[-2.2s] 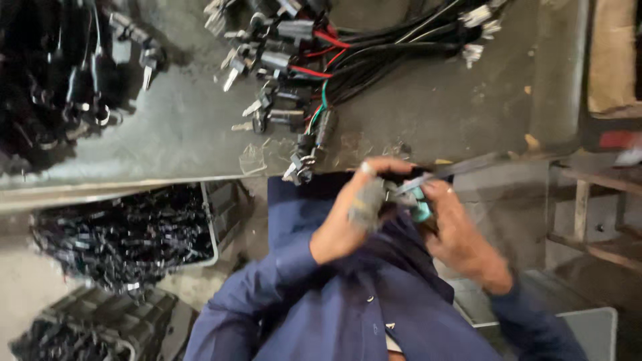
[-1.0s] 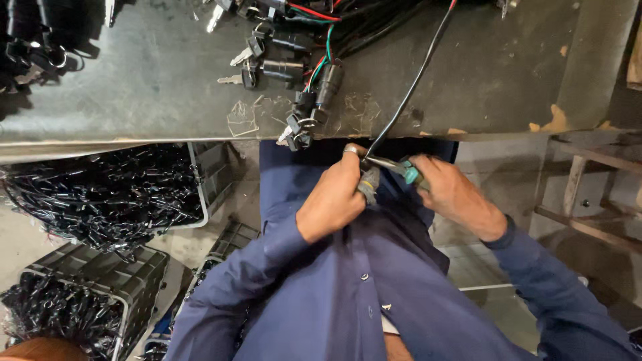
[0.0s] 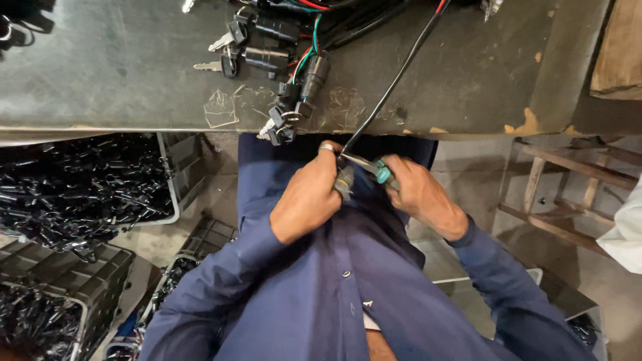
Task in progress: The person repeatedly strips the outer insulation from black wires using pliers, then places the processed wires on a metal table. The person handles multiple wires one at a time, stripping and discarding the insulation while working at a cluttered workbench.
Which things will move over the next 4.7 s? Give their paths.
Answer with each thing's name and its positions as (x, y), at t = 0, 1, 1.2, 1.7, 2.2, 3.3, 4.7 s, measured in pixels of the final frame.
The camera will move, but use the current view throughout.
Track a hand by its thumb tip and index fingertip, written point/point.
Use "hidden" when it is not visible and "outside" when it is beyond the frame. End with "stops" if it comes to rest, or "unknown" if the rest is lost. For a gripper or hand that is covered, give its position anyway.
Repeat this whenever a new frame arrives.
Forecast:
teal-handled needle-nose pliers: (381, 172) (378, 190) (371, 186) (403, 80) (469, 14) stops
black ignition switch with cable 1: (342, 158) (349, 186) (342, 181) hidden hidden hidden hidden
black ignition switch with cable 2: hidden hidden hidden hidden (255, 3) (383, 204) (392, 170)
left hand: (339, 176)/(335, 151) (350, 200)/(359, 166) (341, 213)/(347, 164) (141, 53)/outside (280, 41)/outside (376, 207)/(385, 188) (379, 202)/(390, 162)
right hand: (387, 186)/(382, 164) (363, 188)/(362, 172) (366, 193)/(360, 173) (395, 111)/(417, 60) (457, 84)/(434, 46) (624, 155)/(546, 162) (397, 178)/(418, 162)

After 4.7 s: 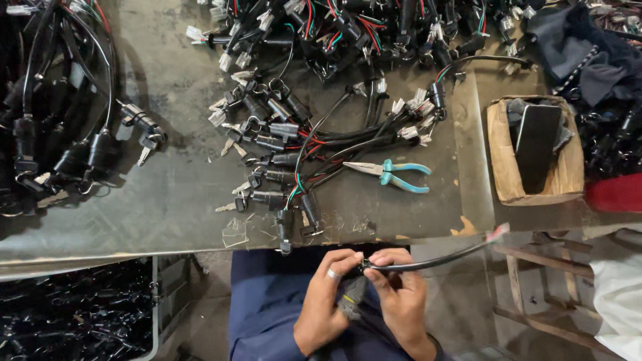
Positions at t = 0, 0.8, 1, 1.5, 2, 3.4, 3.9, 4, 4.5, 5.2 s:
teal-handled needle-nose pliers: (387, 172) (387, 172) (387, 172) (387, 172) (423, 235) (360, 279) (348, 284) (347, 283) (353, 293) (353, 277)
black ignition switch with cable 2: (363, 266) (332, 264) (342, 267) (366, 275) (316, 247) (329, 269) (315, 266) (316, 264) (332, 276) (332, 260)
left hand: (358, 291)/(360, 258) (335, 270)/(338, 254) (343, 276)/(347, 256) (360, 271)/(361, 251) (321, 246)/(326, 238) (330, 284)/(326, 268) (307, 281)/(307, 259) (308, 285)/(308, 259) (337, 292)/(339, 269) (323, 289)/(324, 243)
right hand: (368, 272)/(380, 260) (347, 289)/(343, 264) (345, 295)/(341, 271) (363, 276)/(362, 261) (395, 256)/(405, 239) (369, 293)/(358, 272) (350, 295)/(351, 282) (347, 300)/(346, 283) (342, 296)/(340, 277) (356, 290)/(354, 269)

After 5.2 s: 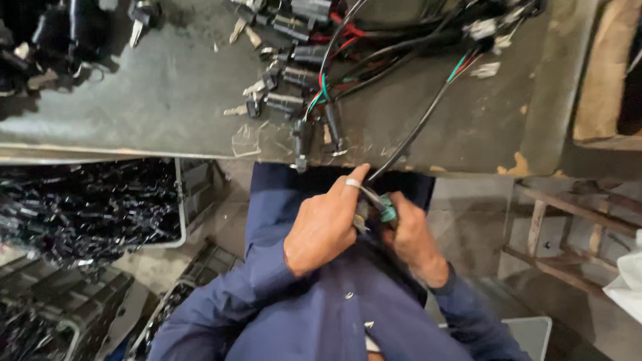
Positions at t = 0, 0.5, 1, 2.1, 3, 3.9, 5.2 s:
teal-handled needle-nose pliers: (384, 208) (431, 160) (447, 91) stops
black ignition switch with cable 3: (332, 120) (332, 120) (375, 129) (403, 225) (392, 179) (387, 199) (372, 163)
left hand: (348, 217)/(358, 165) (129, 88)/(89, 48) (393, 151)/(408, 117) (400, 237)/(407, 221) (378, 192)/(387, 167) (388, 216)/(395, 184) (374, 170)/(372, 143)
right hand: (385, 221)/(387, 199) (421, 185)/(446, 152) (479, 154)/(488, 118) outside (429, 187)/(427, 173) (396, 195)/(398, 182) (431, 138)/(461, 113)

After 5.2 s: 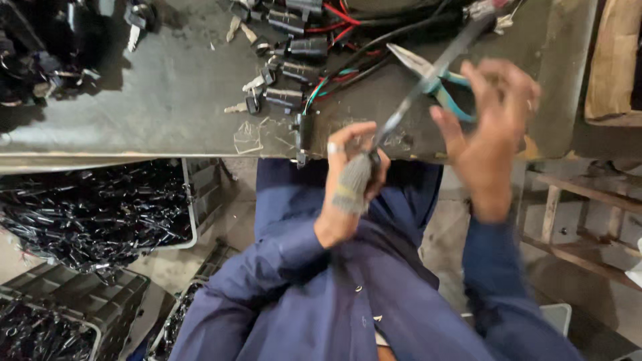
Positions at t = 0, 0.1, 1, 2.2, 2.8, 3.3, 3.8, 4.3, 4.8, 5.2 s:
teal-handled needle-nose pliers: (432, 78) (441, 83) (422, 194) (391, 203) (395, 212) (421, 115) (455, 85) stops
black ignition switch with cable 3: (372, 153) (369, 153) (369, 201) (355, 176) (369, 208) hidden hidden hidden hidden hidden
black ignition switch with cable 4: hidden hidden hidden hidden hidden hidden outside (399, 210) (396, 200) (380, 186)
left hand: (372, 160)/(369, 133) (370, 154)/(369, 124) (378, 215)/(388, 175) (344, 193)/(344, 172) (367, 223)/(374, 192) (169, 56)/outside (324, 22)/outside (404, 221)/(412, 198) (390, 214)/(397, 197) (375, 207)/(375, 170)
right hand: (429, 124)/(459, 97) (439, 110)/(473, 90) (429, 209)/(418, 172) (389, 216)/(393, 197) (382, 211)/(383, 195) (419, 143)/(436, 108) (442, 151)/(444, 107) (630, 134)/(566, 155) outside/(597, 131) (410, 190)/(408, 177)

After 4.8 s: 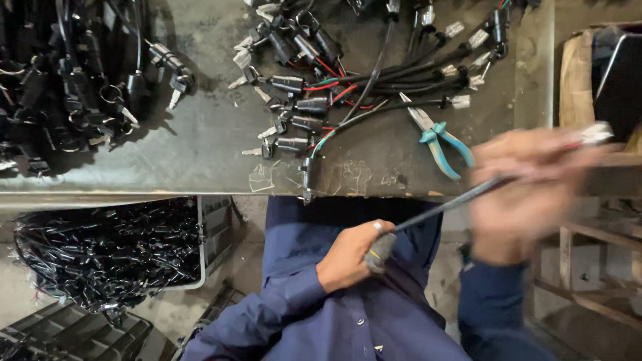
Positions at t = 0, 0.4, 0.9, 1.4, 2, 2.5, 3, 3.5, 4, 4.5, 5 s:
teal-handled needle-nose pliers: (433, 132) (433, 132) (433, 132) (433, 132) (433, 132) (433, 132) (438, 171) (403, 240) (396, 240) (394, 232) (381, 243)
black ignition switch with cable 4: (389, 234) (377, 225) (369, 236) (379, 245) (371, 223) (392, 239) (360, 208) (371, 243) (362, 231) (355, 227) (347, 216)
left hand: (389, 249)/(393, 234) (375, 243)/(372, 211) (369, 252)/(371, 218) (376, 258)/(383, 229) (374, 235)/(368, 209) (396, 241)/(399, 215) (370, 212)/(364, 188) (379, 249)/(382, 218) (362, 245)/(361, 217) (362, 236)/(357, 229) (341, 226)/(339, 213)
right hand: (570, 158)/(526, 169) (403, 227)/(401, 216) (387, 246)/(389, 235) (382, 244)/(395, 212) (376, 258)/(373, 227) (399, 251)/(394, 236) (433, 184)/(450, 171) (408, 248)/(402, 223) (412, 258)/(397, 223) (407, 249)/(392, 223) (384, 251)/(388, 235)

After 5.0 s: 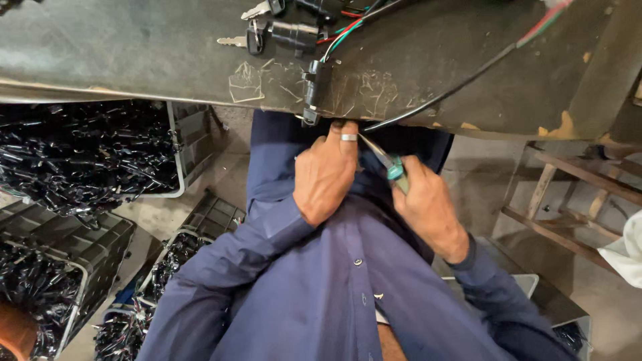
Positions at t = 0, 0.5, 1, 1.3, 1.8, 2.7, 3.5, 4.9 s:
teal-handled needle-nose pliers: (394, 169) (389, 170) (413, 178) (413, 168) (404, 162) (532, 33) stops
black ignition switch with cable 4: (359, 132) (365, 141) (386, 177) (359, 139) (368, 142) hidden hidden hidden
black ignition switch with cable 5: (316, 86) (316, 86) (316, 86) (316, 86) (316, 86) (357, 134) (421, 174) (374, 134)
left hand: (350, 145)/(350, 128) (352, 155)/(359, 129) (394, 202)/(415, 155) (359, 167)/(361, 101) (357, 176)/(362, 119) (362, 157)/(377, 113) (399, 186)/(413, 164) (380, 138)/(393, 120)
right hand: (394, 178)/(402, 160) (385, 184)/(388, 162) (388, 172)/(391, 156) (399, 179)/(400, 148) (398, 173)/(402, 153) (494, 102)/(467, 63) outside (398, 161)/(402, 129)

